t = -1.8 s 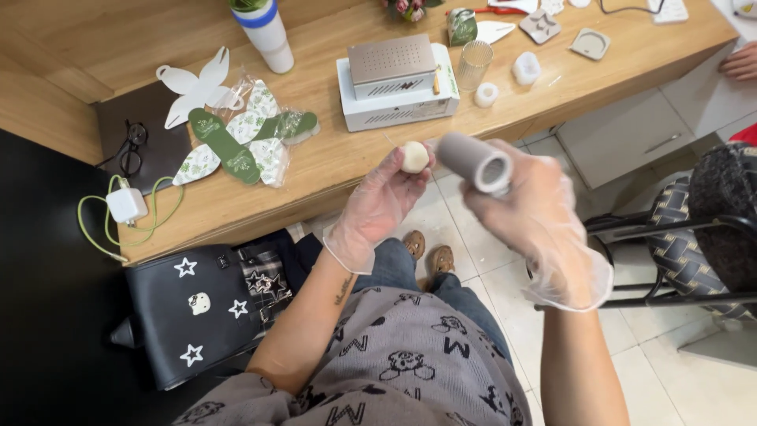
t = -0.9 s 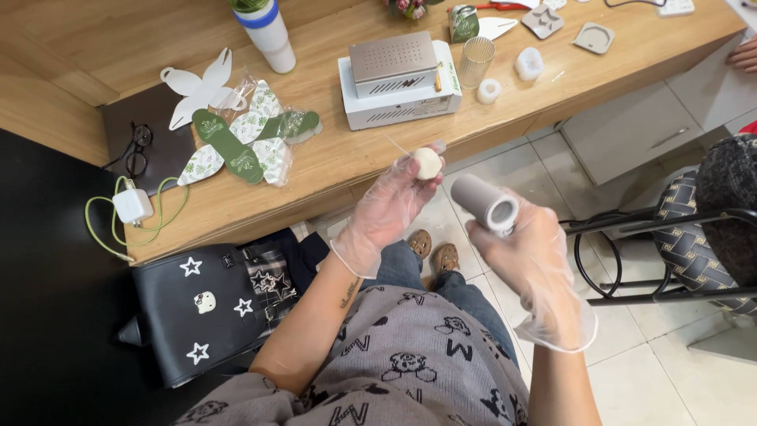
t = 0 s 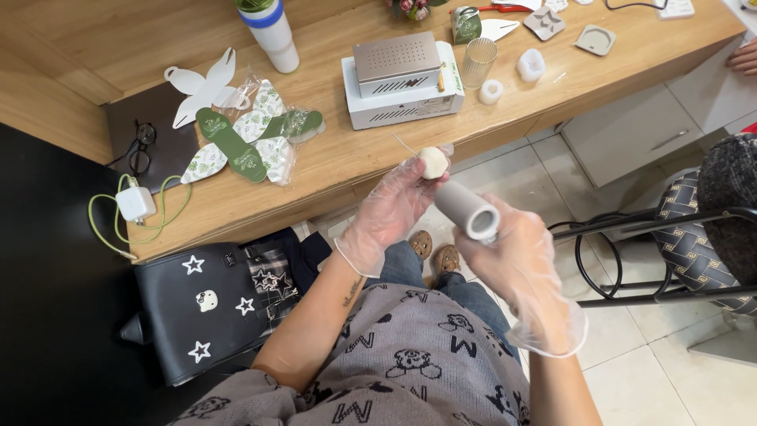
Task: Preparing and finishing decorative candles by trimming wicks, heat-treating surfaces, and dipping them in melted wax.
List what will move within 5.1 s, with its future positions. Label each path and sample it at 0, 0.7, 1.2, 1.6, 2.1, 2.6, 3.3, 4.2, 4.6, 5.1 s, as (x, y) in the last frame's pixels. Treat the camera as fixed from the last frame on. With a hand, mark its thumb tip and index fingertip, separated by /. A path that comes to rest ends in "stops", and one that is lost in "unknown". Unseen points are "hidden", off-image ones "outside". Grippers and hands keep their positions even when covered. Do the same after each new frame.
gray handheld blower fan: (467, 212) (477, 211) (486, 214) (506, 204) (506, 203) (500, 207) (503, 199) (506, 208) (502, 202) (512, 210)
left hand: (423, 159)/(427, 158) (424, 160)/(441, 162) (423, 164)/(439, 163) (422, 164)/(437, 163) (422, 164)/(437, 164) (420, 163)/(436, 163) (424, 166)/(437, 161) (425, 172)/(435, 164) (420, 169)/(436, 167) (426, 170)/(443, 169)
right hand: (457, 235)/(463, 214) (464, 234)/(472, 217) (466, 233)/(477, 212) (480, 224)/(494, 201) (476, 226)/(491, 199) (474, 234)/(484, 205) (479, 229)/(492, 202) (476, 234)/(493, 213) (473, 228)/(488, 208) (478, 231)/(492, 206)

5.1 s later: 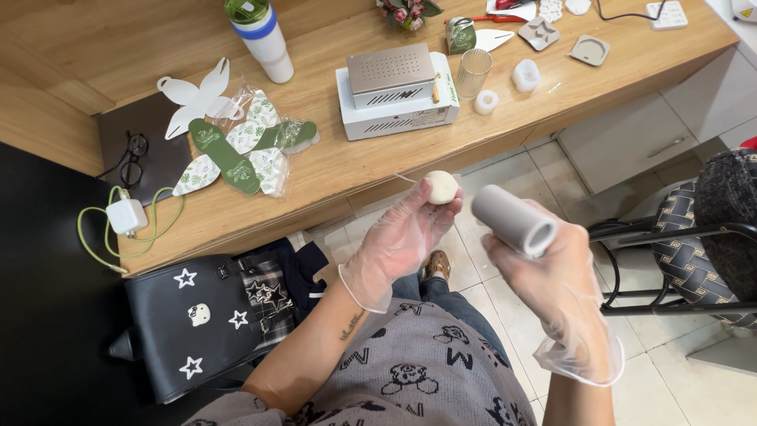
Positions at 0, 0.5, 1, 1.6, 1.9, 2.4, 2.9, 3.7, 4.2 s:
small white molded candle with wick: (440, 187) (473, 212) (486, 217) (489, 222) (491, 227) (489, 232) (486, 236) (469, 207) (450, 190)
gray handheld blower fan: (513, 222) (564, 177) (537, 175) (535, 176) (533, 177) (533, 181) (541, 183) (564, 197) (543, 239)
left hand: (427, 181)/(444, 180) (457, 201)/(482, 204) (470, 202)/(491, 209) (474, 208)/(493, 217) (478, 213)/(491, 222) (479, 220)/(490, 225) (478, 228)/(484, 235) (461, 195)/(471, 202) (437, 189)/(462, 174)
right hand: (480, 244)/(493, 217) (522, 186)/(526, 166) (508, 184)/(508, 178) (500, 188)/(502, 177) (497, 189)/(499, 177) (500, 189)/(501, 177) (502, 190)/(506, 174) (523, 186)/(532, 181) (496, 260)/(507, 225)

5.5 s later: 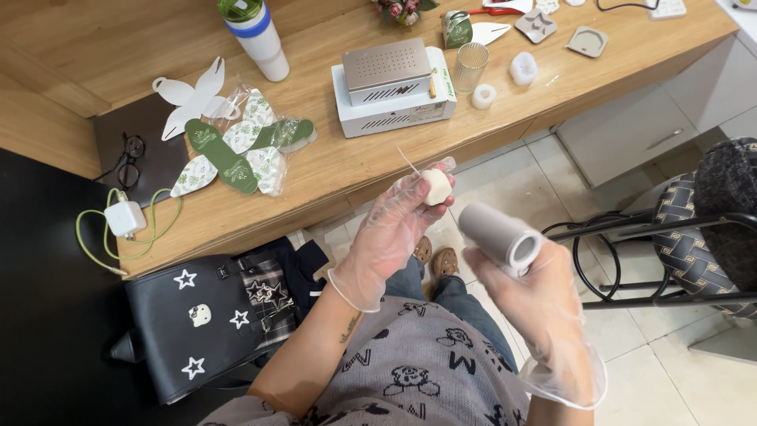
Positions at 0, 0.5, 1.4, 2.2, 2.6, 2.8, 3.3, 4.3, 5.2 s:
small white molded candle with wick: (434, 187) (430, 181) (436, 177) (432, 176) (430, 175) (431, 168) (429, 100) (436, 104) (451, 107)
gray handheld blower fan: (499, 239) (488, 239) (499, 236) (498, 232) (496, 233) (498, 226) (549, 166) (536, 186) (529, 181)
left hand: (421, 187)/(439, 170) (419, 181)/(438, 166) (426, 172)/(441, 162) (419, 160)/(438, 167) (416, 161)/(434, 167) (417, 153)/(437, 159) (408, 92)/(439, 81) (426, 109)/(435, 84) (447, 125)/(443, 75)
right hand: (474, 257)/(486, 232) (467, 264)/(474, 235) (467, 255)/(481, 239) (463, 251)/(479, 227) (468, 253)/(481, 230) (468, 244)/(485, 220) (496, 190)/(506, 184) (486, 204)/(494, 201) (477, 200)/(484, 193)

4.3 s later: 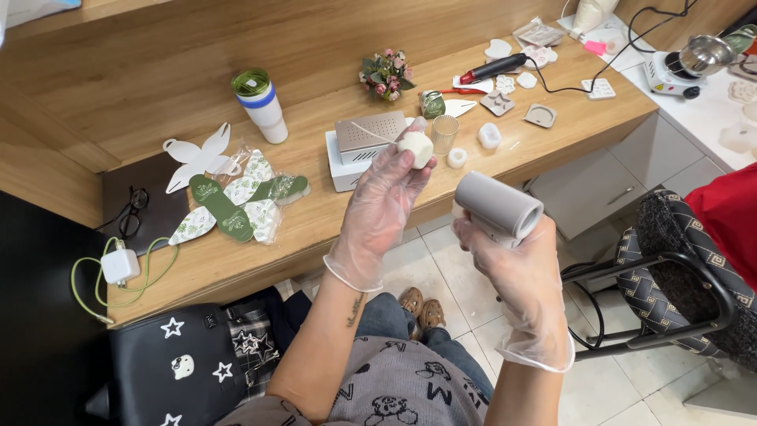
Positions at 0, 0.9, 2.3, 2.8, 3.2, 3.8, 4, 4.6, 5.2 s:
gray handheld blower fan: (497, 209) (491, 206) (500, 195) (500, 194) (502, 194) (504, 194) (503, 195) (496, 197) (474, 206)
left hand: (407, 151)/(414, 135) (425, 164)/(420, 128) (410, 147)/(419, 135) (411, 147)/(419, 138) (412, 146)/(418, 140) (413, 148)/(416, 143) (411, 147)/(416, 143) (397, 141)/(419, 141) (389, 139)/(422, 137)
right hand: (459, 225)/(465, 223) (452, 222)/(457, 217) (458, 213)/(462, 209) (457, 213)/(463, 208) (460, 213)/(465, 208) (460, 214)/(465, 209) (460, 215)/(464, 211) (455, 218)/(460, 212) (444, 224)/(450, 223)

